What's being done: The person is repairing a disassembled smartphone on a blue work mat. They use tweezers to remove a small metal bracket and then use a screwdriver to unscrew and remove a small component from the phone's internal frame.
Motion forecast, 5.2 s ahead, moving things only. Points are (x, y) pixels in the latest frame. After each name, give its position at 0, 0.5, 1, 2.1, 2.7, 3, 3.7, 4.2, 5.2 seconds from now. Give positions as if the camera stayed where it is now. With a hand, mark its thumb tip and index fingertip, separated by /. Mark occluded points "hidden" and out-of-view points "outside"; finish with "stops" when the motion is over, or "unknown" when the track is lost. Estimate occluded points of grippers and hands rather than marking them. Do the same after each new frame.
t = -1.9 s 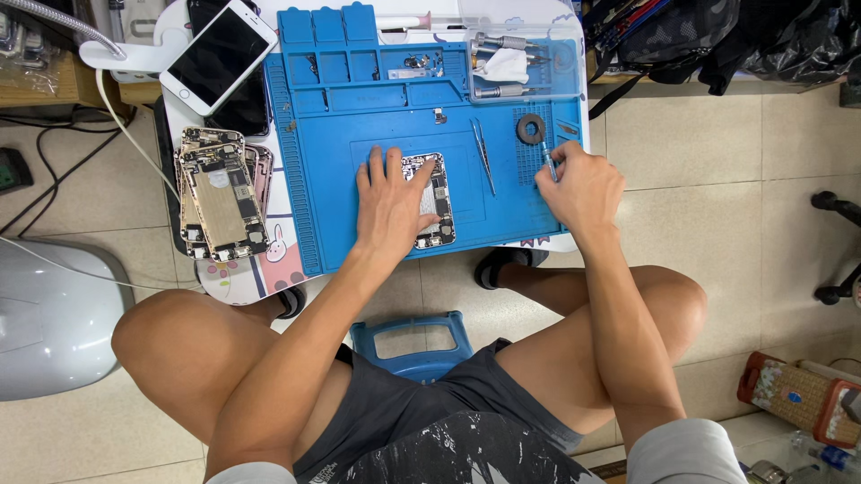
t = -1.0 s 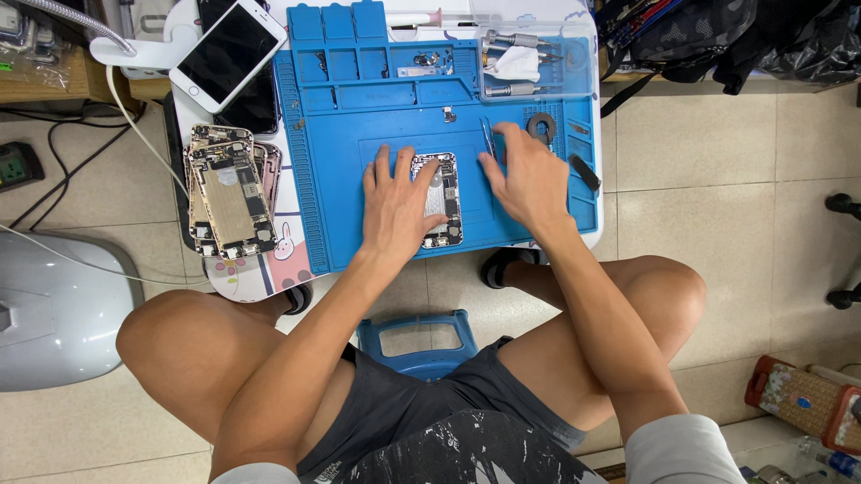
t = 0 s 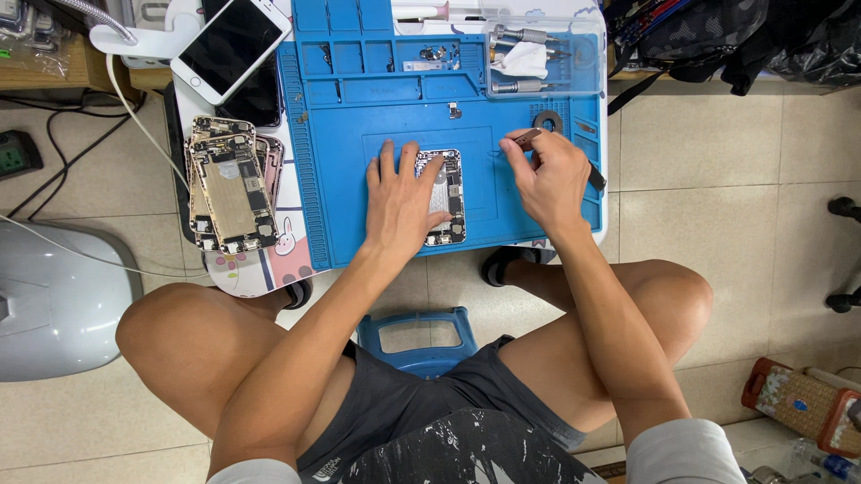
metal tweezers: (522, 138) (505, 156) (495, 161) (485, 168) (486, 169) (493, 163) (482, 170) (497, 154) (487, 163)
right hand: (510, 136)/(511, 138) (478, 153)/(476, 153) (470, 153)/(467, 152) (467, 160)/(461, 159) stops

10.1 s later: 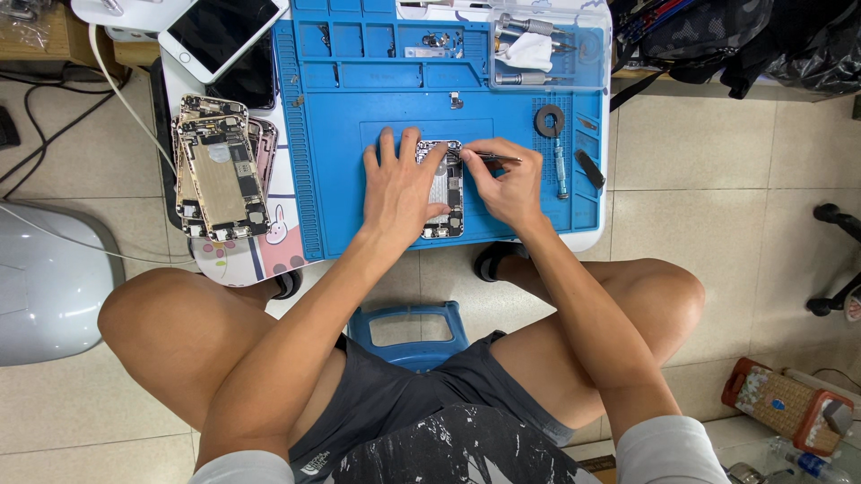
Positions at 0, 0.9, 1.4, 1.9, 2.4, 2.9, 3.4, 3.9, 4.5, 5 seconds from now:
metal tweezers: (488, 157) (488, 156) (515, 148) (528, 156) (531, 163) (527, 169) (523, 172) (519, 171) (526, 173) (518, 173)
tiny metal bracket: (453, 153) (443, 148) (438, 138) (465, 151) (465, 157) (465, 155) stops
left hand: (445, 212)/(442, 150) (436, 149)/(437, 150) (433, 135)/(441, 135) (461, 166)/(462, 159) (462, 166)/(465, 157) (458, 163)/(465, 154) (457, 161)/(465, 154) stops
right hand: (467, 148)/(460, 149) (457, 147)/(453, 150) (477, 134)/(474, 139) (480, 161)/(494, 150) (482, 162)/(490, 158) (479, 163)/(484, 166) (478, 164)/(480, 168) (475, 160)/(477, 168) (479, 163)/(481, 168) (472, 162)/(473, 170)

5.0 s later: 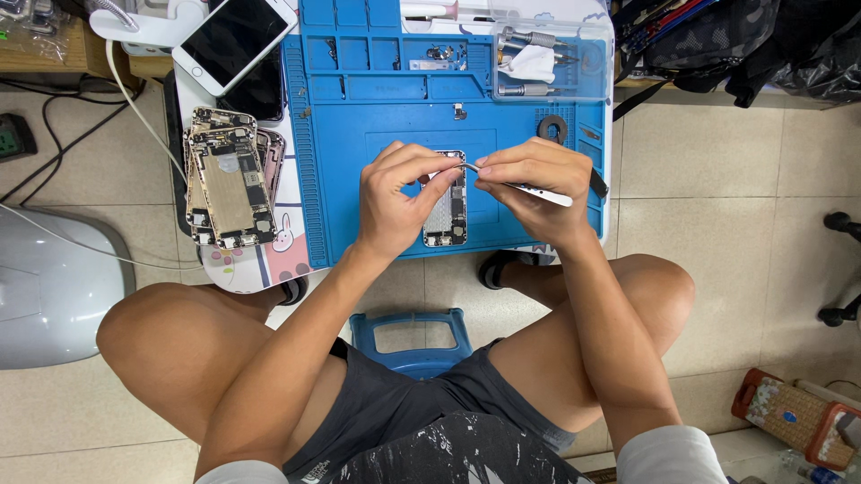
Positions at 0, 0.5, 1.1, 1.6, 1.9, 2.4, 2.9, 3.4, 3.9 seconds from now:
metal tweezers: (519, 186) (514, 178) (515, 181) (514, 169) (488, 136) (468, 131) (469, 129) (469, 129) (518, 137)
tiny metal bracket: (463, 164) (459, 158) (458, 159) (454, 154) (442, 123) (432, 118) (431, 109) (431, 109) hidden
left hand: (457, 168)/(463, 162) (454, 163)/(460, 155) (453, 163)/(458, 159) (459, 168)/(448, 140) (441, 198)/(429, 158) (429, 224)/(427, 177) stops
right hand: (474, 175)/(475, 182) (471, 168)/(473, 173) (471, 172)/(473, 178) (468, 160)/(470, 164) (462, 131)/(461, 125) (450, 126)/(448, 119) (449, 123)/(449, 116) (448, 122)/(449, 114) (496, 118)/(492, 105)

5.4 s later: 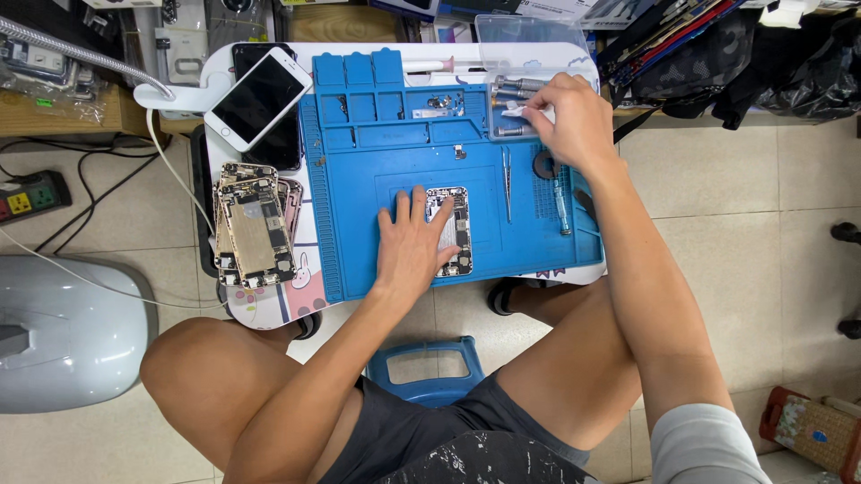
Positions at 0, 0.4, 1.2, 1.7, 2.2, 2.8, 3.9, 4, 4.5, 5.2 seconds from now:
silver precision screwdriver: (518, 94) (518, 94) (518, 94) (521, 87) (522, 91) (576, 102) (475, 167) (472, 169) (471, 168) (465, 179)
crumpled white cloth: (530, 112) (517, 120) stops
right hand: (524, 112)/(529, 111) (516, 118)/(515, 119) (533, 89)/(527, 89) (525, 93)/(528, 80) (527, 94)/(535, 85) (561, 123)/(579, 103) (463, 185)/(486, 152) (461, 185)/(485, 153) (463, 184)/(482, 152) (455, 176)/(470, 172)

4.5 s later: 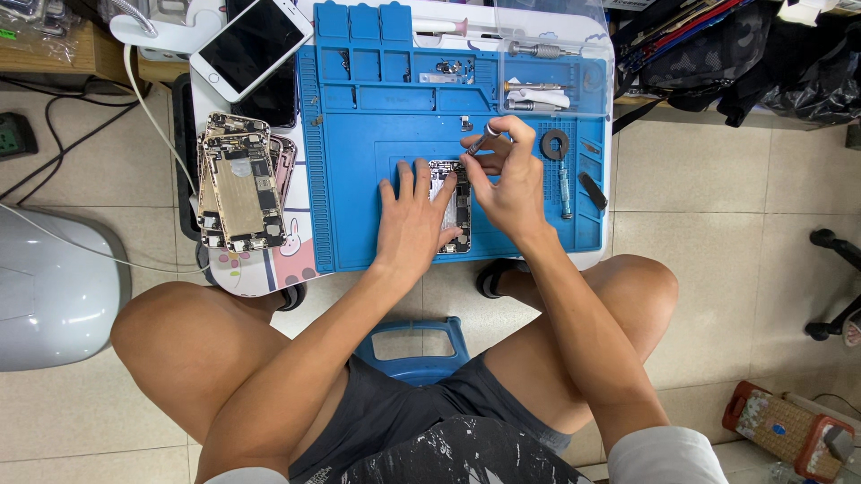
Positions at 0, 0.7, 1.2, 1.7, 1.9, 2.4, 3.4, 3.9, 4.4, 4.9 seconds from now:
silver precision screwdriver: (480, 140) (474, 150) (470, 156) (481, 148) (479, 151) (479, 154) (479, 152) (484, 150) (501, 138) (490, 134)
left hand: (460, 233)/(451, 177) (461, 234)/(451, 178) (460, 233)/(450, 179) (459, 231)/(450, 177) (460, 232)/(450, 178) (460, 231)/(451, 177) (459, 233)/(450, 177) (460, 233)/(450, 178) (460, 230)/(450, 170) (472, 226)/(438, 161)
right hand: (470, 157)/(495, 123) (463, 147)/(481, 143) (460, 156)/(467, 150) (469, 152)/(477, 143) (466, 156)/(474, 145) (467, 155)/(470, 139) (470, 157)/(474, 144) (473, 157)/(480, 144) (489, 139)/(512, 131) (485, 126)/(509, 123)

